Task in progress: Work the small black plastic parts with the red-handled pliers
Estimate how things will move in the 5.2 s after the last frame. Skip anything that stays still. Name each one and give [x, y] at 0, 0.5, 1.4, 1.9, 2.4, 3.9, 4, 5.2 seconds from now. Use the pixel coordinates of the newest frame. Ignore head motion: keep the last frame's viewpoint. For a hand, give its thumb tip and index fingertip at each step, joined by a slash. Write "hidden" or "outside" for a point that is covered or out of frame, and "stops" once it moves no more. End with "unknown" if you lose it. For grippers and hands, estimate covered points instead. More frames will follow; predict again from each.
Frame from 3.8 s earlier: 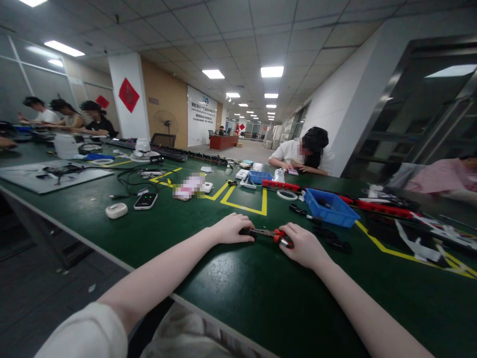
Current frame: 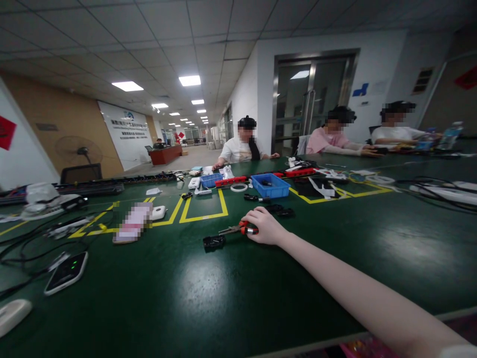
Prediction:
red-handled pliers: [241, 229] [239, 230] [243, 221] [245, 218] [240, 228] [240, 232] stops
right hand: [249, 232]/[241, 223] [247, 232]/[241, 224] [251, 224]/[245, 214] [252, 223]/[247, 212] [248, 231]/[241, 218] [248, 236]/[242, 226] [248, 237]/[243, 227] [242, 244]/[242, 229]

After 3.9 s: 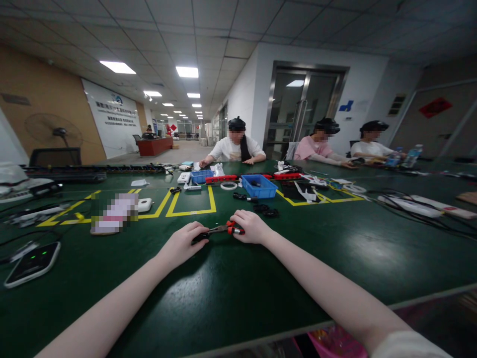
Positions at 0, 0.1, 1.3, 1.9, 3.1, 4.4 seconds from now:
right hand: [235, 232]/[230, 222] [235, 232]/[231, 223] [228, 239]/[229, 225] stops

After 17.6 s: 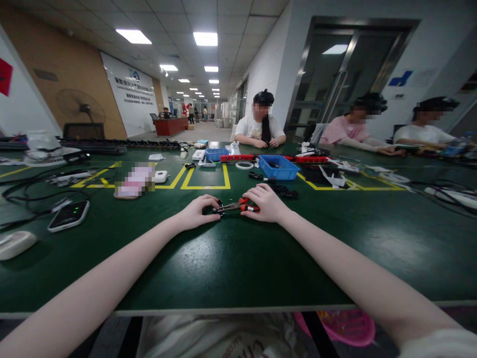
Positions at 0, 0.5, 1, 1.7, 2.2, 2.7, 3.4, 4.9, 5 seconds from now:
right hand: [242, 213]/[243, 199] [242, 214]/[243, 200] [248, 208]/[242, 198] [248, 208]/[242, 199] [248, 208]/[242, 200] [248, 208]/[241, 200] [249, 207]/[240, 199] [240, 212]/[240, 198] [240, 212]/[241, 198]

